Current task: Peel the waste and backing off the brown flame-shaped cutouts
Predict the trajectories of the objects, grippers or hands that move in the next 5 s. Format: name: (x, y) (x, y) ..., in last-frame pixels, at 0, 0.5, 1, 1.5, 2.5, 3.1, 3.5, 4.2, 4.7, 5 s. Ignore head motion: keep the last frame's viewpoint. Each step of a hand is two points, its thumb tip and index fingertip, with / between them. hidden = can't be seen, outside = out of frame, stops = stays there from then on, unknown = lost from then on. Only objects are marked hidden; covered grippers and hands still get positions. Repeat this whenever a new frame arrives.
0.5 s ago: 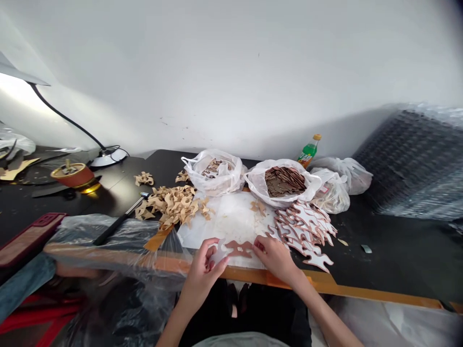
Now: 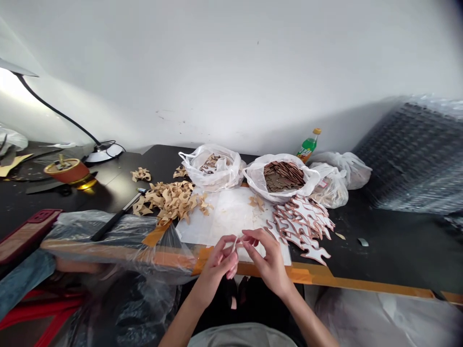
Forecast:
white flame-shaped adhesive cutout: (236, 244) (243, 248) (246, 251) (249, 253) (252, 256) (247, 251) (246, 248) (234, 252) (223, 250) (216, 246)
tan backing paper: hidden hidden hidden hidden hidden hidden hidden (233, 260) (224, 261) (218, 266)
left hand: (237, 252)/(240, 243) (239, 253)/(249, 248) (251, 262)/(252, 248) (253, 267)/(252, 247) (257, 264)/(258, 253) (245, 251)/(250, 251) (241, 247)/(247, 241) (230, 246)/(237, 243) (221, 237)/(228, 242) (212, 232)/(219, 236)
right hand: (246, 244)/(241, 234) (251, 246)/(246, 236) (254, 250)/(249, 238) (257, 252)/(254, 242) (261, 254)/(258, 248) (253, 259)/(250, 260) (245, 266)/(244, 270) (234, 275)/(233, 278) (230, 279)/(229, 284) (228, 283)/(226, 291)

